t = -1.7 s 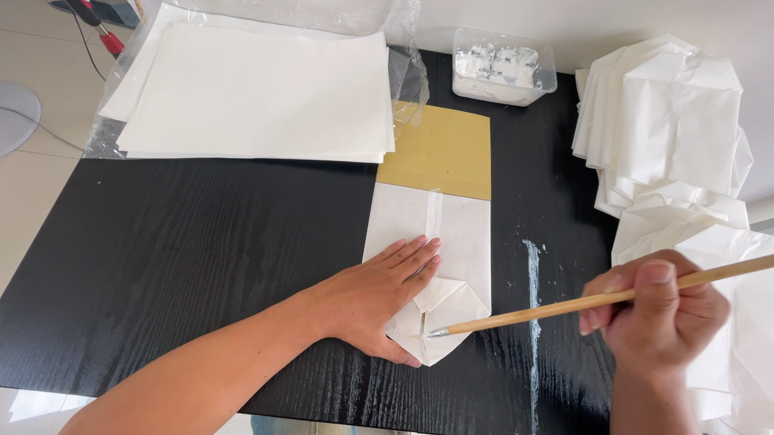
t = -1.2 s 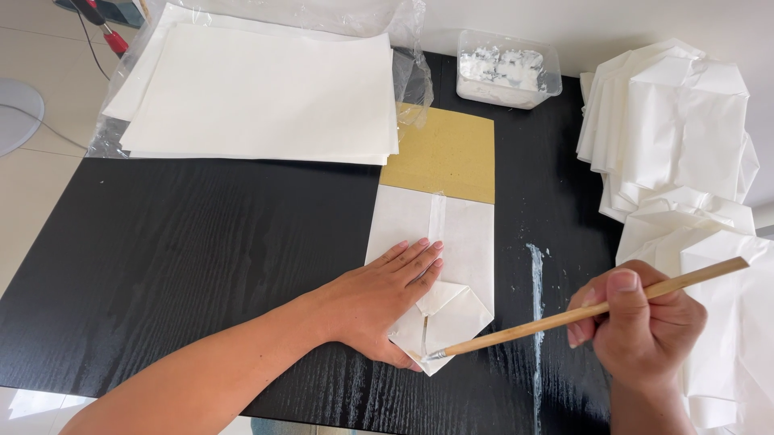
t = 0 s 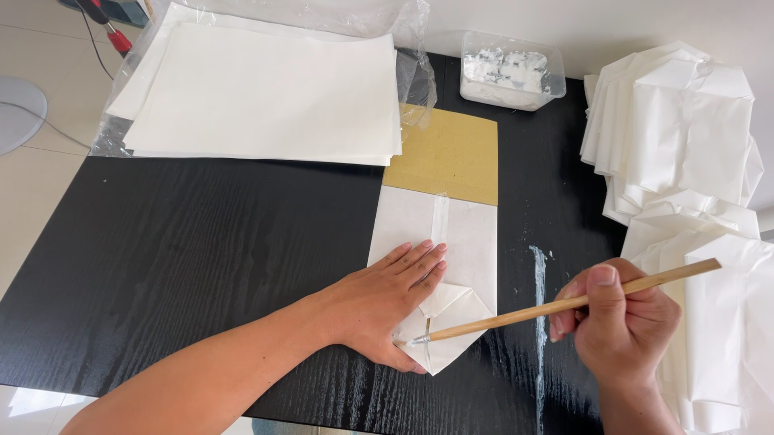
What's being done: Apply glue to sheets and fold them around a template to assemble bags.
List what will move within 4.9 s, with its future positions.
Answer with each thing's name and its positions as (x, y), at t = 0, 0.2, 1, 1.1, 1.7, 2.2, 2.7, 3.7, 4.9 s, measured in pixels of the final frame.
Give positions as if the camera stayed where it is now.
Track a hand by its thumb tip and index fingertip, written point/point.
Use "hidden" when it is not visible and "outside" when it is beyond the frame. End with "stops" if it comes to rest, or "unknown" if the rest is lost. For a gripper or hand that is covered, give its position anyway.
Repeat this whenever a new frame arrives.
wooden glue brush: (559, 306) (582, 310) (614, 318) (607, 301) (595, 301) (557, 297) (620, 304) (574, 300) (581, 301)
right hand: (602, 263)/(570, 304) (628, 263)/(593, 306) (708, 264)/(658, 304) (684, 258)/(638, 296) (636, 256)/(604, 299) (600, 258)/(570, 288) (685, 254)/(641, 294) (625, 261)/(588, 295) (627, 263)/(594, 294)

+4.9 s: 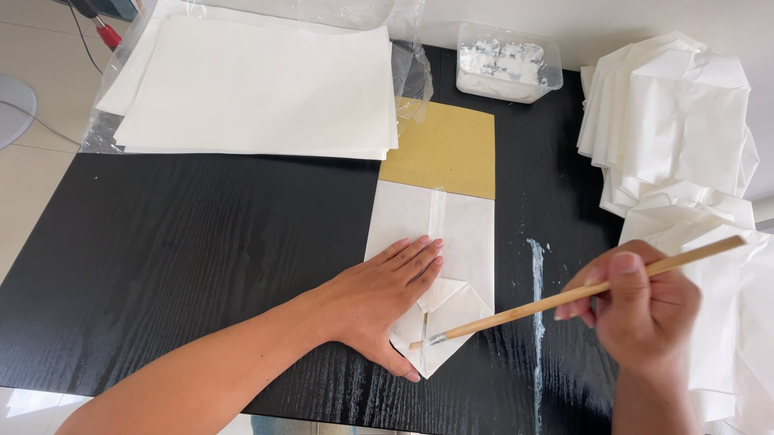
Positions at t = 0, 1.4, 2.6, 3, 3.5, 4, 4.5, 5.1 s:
wooden glue brush: (578, 294) (560, 295) (670, 192) (578, 83) (561, 99) stops
white folded paper bag: (432, 271) (432, 271) (433, 275) (430, 275) (424, 277) (423, 276) (428, 293) (426, 317)
left hand: (414, 384)/(444, 260) (412, 385)/(445, 260) (411, 388)/(447, 262) (418, 379)/(466, 278) (406, 352)/(454, 263) (399, 345)/(451, 260) (416, 376)/(449, 269) (427, 390)/(437, 294)
right hand: (623, 255)/(591, 286) (597, 248)/(573, 287) (753, 181)/(706, 194) (597, 73)/(582, 82) (536, 207)/(575, 188) (433, 355)/(459, 292) (435, 371)/(462, 301) (437, 389)/(457, 331)

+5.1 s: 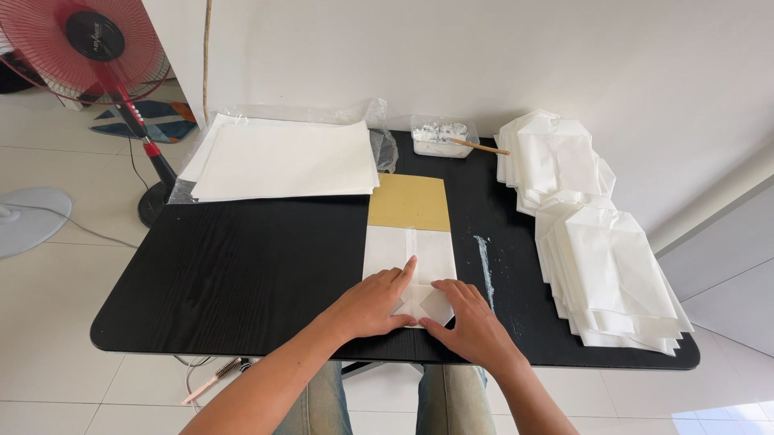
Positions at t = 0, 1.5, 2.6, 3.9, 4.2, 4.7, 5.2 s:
white folded paper bag: (410, 274) (409, 276) (401, 305) (400, 306) (402, 306) (401, 348) (398, 340)
yellow cardboard template: (409, 203) (409, 203) (399, 225) (407, 224) (409, 215) (403, 279) (404, 271)
left hand: (417, 324)/(416, 259) (405, 321)/(411, 292) (444, 345)/(431, 301) (440, 349)/(433, 309) (441, 350)/(435, 311) (369, 371)/(387, 399) (398, 348)/(413, 383)
right hand: (424, 320)/(433, 285) (413, 332)/(417, 303) (407, 206)/(413, 204) (412, 186)/(432, 190) (431, 171)/(447, 184) (429, 257)/(445, 278) (382, 210)/(400, 211)

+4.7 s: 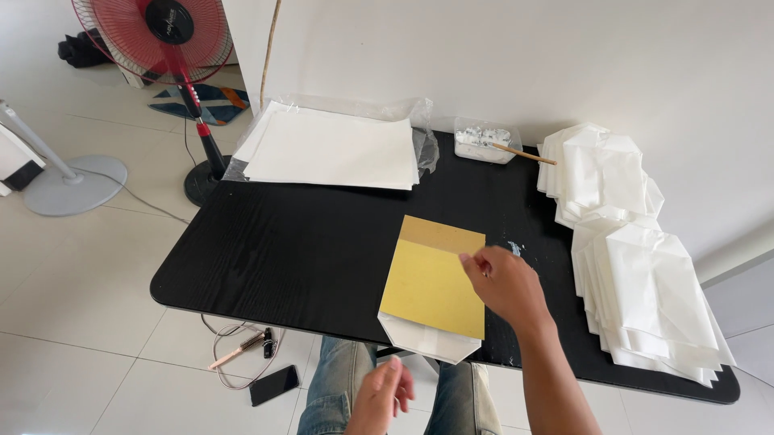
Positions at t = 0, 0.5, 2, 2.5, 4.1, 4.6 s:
white folded paper bag: (429, 341) (427, 333) (430, 370) (427, 375) (389, 424) (515, 418)
left hand: (396, 358)/(411, 388) (427, 341)/(438, 376) (440, 390)/(436, 422) (415, 381)/(452, 395) outside (471, 388)/(464, 346)
right hand: (466, 257)/(479, 279) (421, 207)/(437, 210) (430, 208)/(438, 232) (431, 211)/(437, 233) (455, 258)/(424, 269) (568, 408)/(561, 401)

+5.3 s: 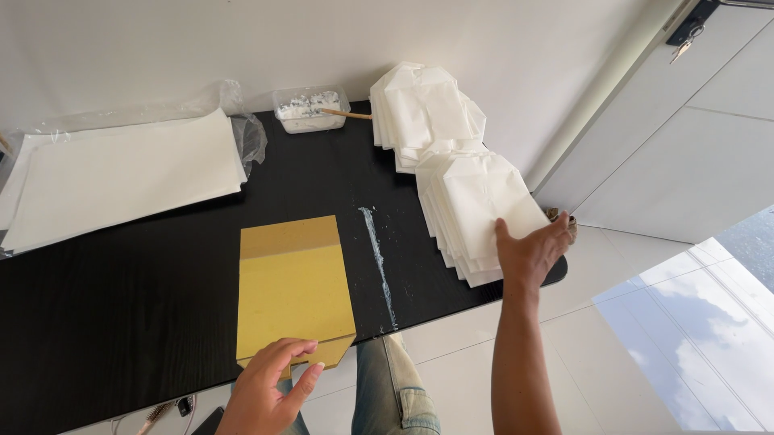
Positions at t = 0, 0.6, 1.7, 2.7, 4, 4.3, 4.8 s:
yellow cardboard template: (294, 290) (296, 295) (304, 288) (307, 276) stops
left hand: (318, 366)/(317, 349) (282, 357)/(241, 318) (269, 307)/(251, 272) (163, 214)/(173, 207) (142, 206)/(147, 210) (133, 213)/(145, 210) (126, 206)/(130, 215)
right hand: (500, 221)/(566, 214) (474, 264)/(500, 250) (275, 281)/(296, 249) (223, 181)/(232, 180) (227, 169)/(238, 174) (231, 167)/(242, 173) (235, 166)/(246, 172)

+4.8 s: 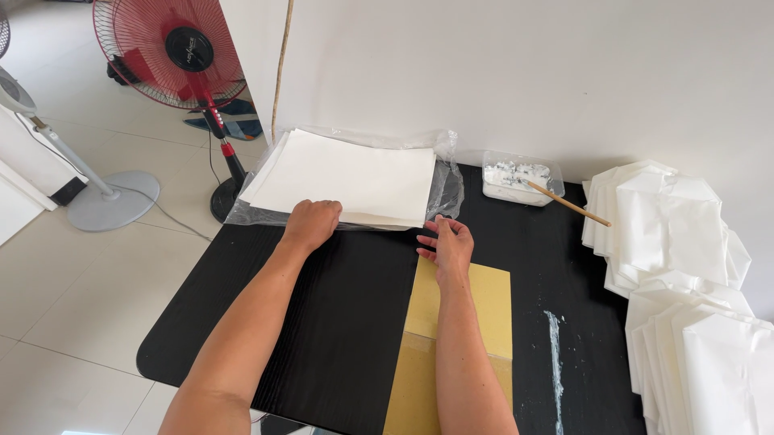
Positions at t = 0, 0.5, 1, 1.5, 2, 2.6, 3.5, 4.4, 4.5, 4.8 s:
yellow cardboard template: (456, 347) (456, 347) (456, 347) (456, 347) (456, 347) (456, 347) (433, 318) (428, 322) stops
white paper sheet: (345, 180) (344, 177) (346, 181) (349, 180) (319, 186) (287, 362) (315, 404) (381, 410) (382, 411) (392, 395)
left hand: (333, 214)/(332, 221) (334, 207)/(333, 209) (336, 234)/(338, 216) (338, 215)/(343, 213) (279, 176)/(279, 174) (275, 424)/(279, 426) (322, 426)/(321, 381) outside/(353, 408) (357, 432)/(355, 409) (346, 384)/(336, 344)
right hand: (438, 217)/(443, 223) (440, 217)/(444, 222) (442, 215)/(440, 221) (451, 211)/(443, 220) (447, 213)/(444, 219) (491, 215)/(480, 216) outside/(440, 418) outside/(431, 391) outside/(433, 387) (415, 429)/(434, 388)

